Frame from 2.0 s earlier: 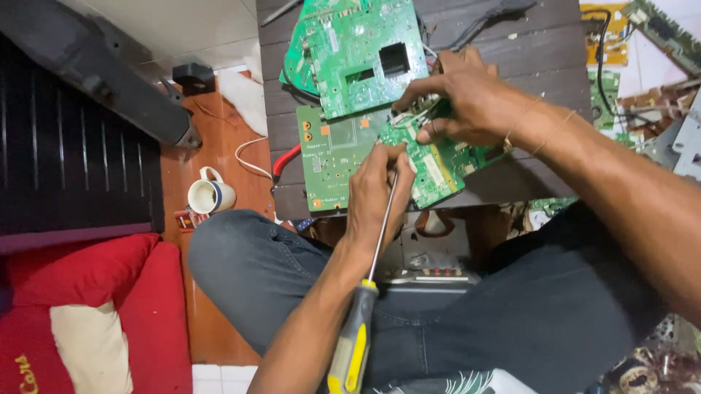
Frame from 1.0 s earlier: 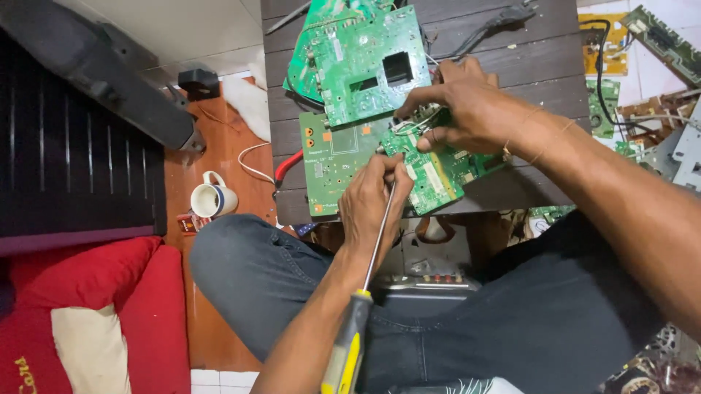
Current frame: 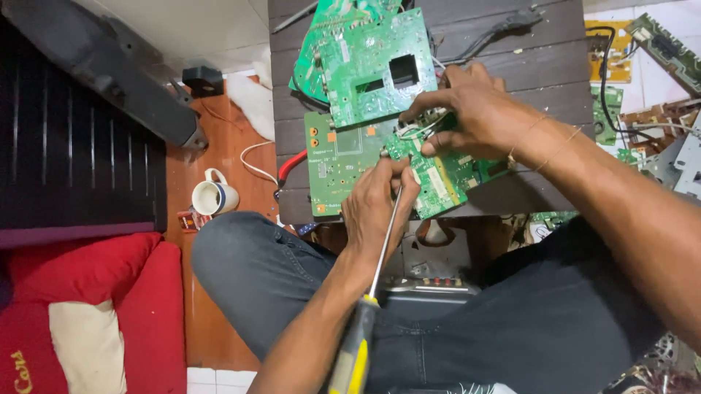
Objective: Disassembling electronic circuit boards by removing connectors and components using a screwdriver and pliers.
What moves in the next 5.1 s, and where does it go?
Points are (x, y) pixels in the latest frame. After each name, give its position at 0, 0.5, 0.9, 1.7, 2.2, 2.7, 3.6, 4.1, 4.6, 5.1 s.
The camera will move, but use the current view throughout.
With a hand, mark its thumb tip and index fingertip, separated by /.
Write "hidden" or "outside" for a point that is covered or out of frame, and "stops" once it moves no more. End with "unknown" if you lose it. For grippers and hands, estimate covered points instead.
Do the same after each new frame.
yellow and gray screwdriver: (370, 298) (370, 296) (372, 295) (295, 305) (294, 312) (310, 314) (319, 314) (330, 316) (279, 271) (291, 280)
left hand: (410, 177)/(403, 169) (410, 177)/(405, 173) (408, 176)/(403, 172) (361, 165)/(364, 156) (369, 176)/(367, 166) (382, 183)/(380, 173) (399, 193)/(395, 188) (403, 195)/(399, 190) (408, 197)/(411, 192) (410, 188)/(409, 193)
right hand: (429, 154)/(408, 123) (430, 156)/(408, 125) (429, 157)/(407, 125) (425, 152)/(404, 118) (432, 143)/(427, 139) (418, 149)/(421, 139) (619, 9)/(628, 43) (598, 17)/(599, 43) (538, 49)/(549, 46) (424, 175)/(437, 171)

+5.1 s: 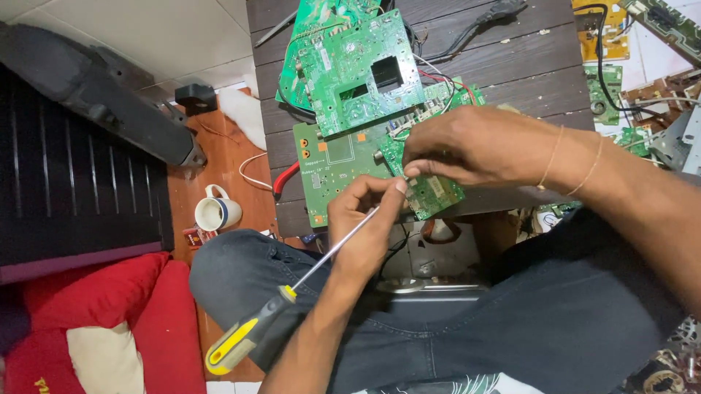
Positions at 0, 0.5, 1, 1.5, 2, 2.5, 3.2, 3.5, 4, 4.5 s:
yellow and gray screwdriver: (290, 290) (302, 294) (356, 296) (373, 304) (402, 304) (410, 293) (414, 290) (409, 292) (357, 318) (378, 319)
left hand: (402, 188)/(402, 194) (396, 188)/(405, 174) (404, 183)/(403, 172) (408, 186)/(406, 172) (413, 182)/(411, 171) (416, 178)/(408, 179) (416, 178)/(407, 183) (413, 176)/(406, 178) (397, 194)/(396, 187) (427, 200)/(422, 193)
right hand: (415, 175)/(428, 169) (432, 160)/(427, 158) (420, 131)/(427, 90) (428, 142)/(426, 99) (432, 145)/(430, 107) (429, 148)/(436, 115) (427, 146)/(430, 113) (426, 149)/(428, 113) (436, 137)/(432, 115) (453, 145)/(434, 95)

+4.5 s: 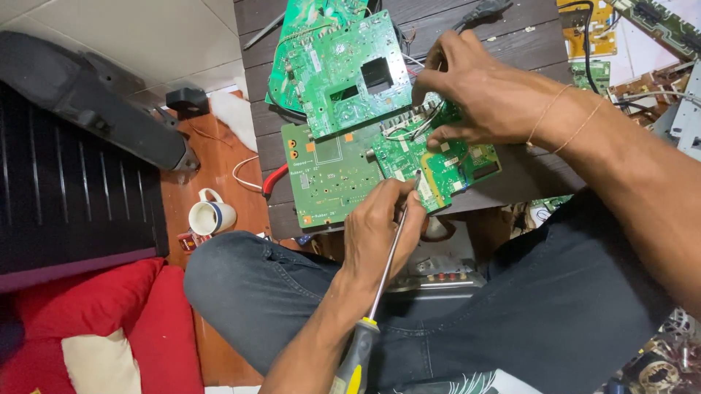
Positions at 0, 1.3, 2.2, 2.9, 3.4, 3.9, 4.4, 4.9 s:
yellow and gray screwdriver: (370, 320) (412, 322) (397, 326) (398, 327) (349, 301) (347, 303) (355, 307) (347, 303)
left hand: (415, 198)/(411, 191) (426, 191)/(425, 189) (416, 196)/(413, 192) (420, 200)/(413, 201) (413, 200)/(412, 204) (412, 202)/(410, 200) (414, 199)/(410, 199) (412, 204)/(410, 205)
right hand: (441, 142)/(420, 92) (438, 151)/(421, 98) stops

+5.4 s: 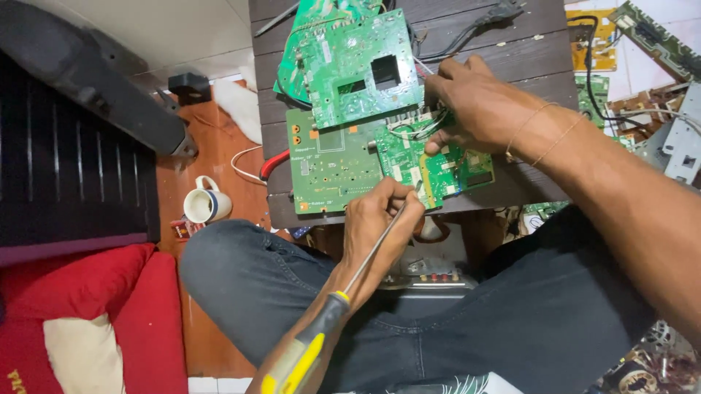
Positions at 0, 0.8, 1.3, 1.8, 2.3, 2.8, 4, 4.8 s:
yellow and gray screwdriver: (342, 294) (338, 291) (334, 288) (327, 283) (326, 279) (333, 280) (405, 332) (410, 326)

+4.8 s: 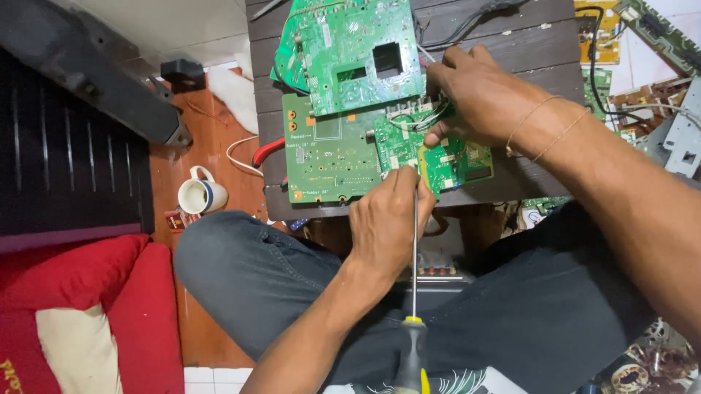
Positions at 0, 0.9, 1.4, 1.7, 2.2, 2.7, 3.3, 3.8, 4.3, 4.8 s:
yellow and gray screwdriver: (414, 318) (401, 311) (406, 312) (407, 318) (406, 319) (405, 318) (371, 299) (281, 323) (315, 325) (347, 305)
left hand: (418, 186)/(410, 188) (416, 187)/(406, 191) (415, 186)/(406, 191) (415, 188)/(408, 190) (413, 185)/(406, 189) (415, 187)/(407, 189) (404, 173)/(400, 177) (334, 158)/(331, 160) (385, 190)/(382, 190) (392, 182)/(386, 187)
right hand: (441, 142)/(422, 61) (437, 142)/(421, 63) (439, 145)/(424, 69) (435, 143)/(424, 63) (440, 144)/(424, 65) (440, 143)/(425, 69) (435, 141)/(424, 62) (415, 166)/(419, 58) (425, 145)/(435, 77) (406, 154)/(443, 71)

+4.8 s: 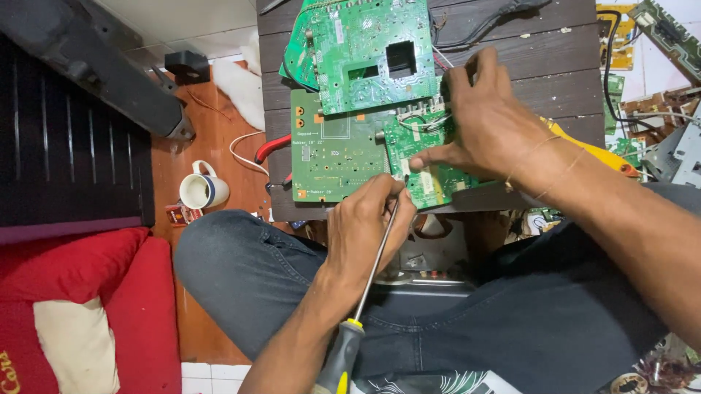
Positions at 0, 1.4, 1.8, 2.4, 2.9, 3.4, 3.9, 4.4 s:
yellow and gray screwdriver: (355, 322) (393, 344) (395, 340) (395, 338) (396, 334) (410, 337) (389, 333) (335, 306)
left hand: (404, 196)/(398, 200) (426, 211)/(417, 214) (425, 208)/(416, 211) (424, 209)/(416, 209) (422, 202)/(414, 210) (422, 200)/(416, 204) (422, 201)/(416, 207) (417, 199)/(415, 204)
right hand: (417, 164)/(458, 81) (426, 157)/(447, 66) (427, 161)/(448, 66) (424, 160)/(449, 70) (425, 162)/(449, 70) (424, 161)/(444, 64) (424, 163)/(444, 63) (424, 162)/(447, 70)

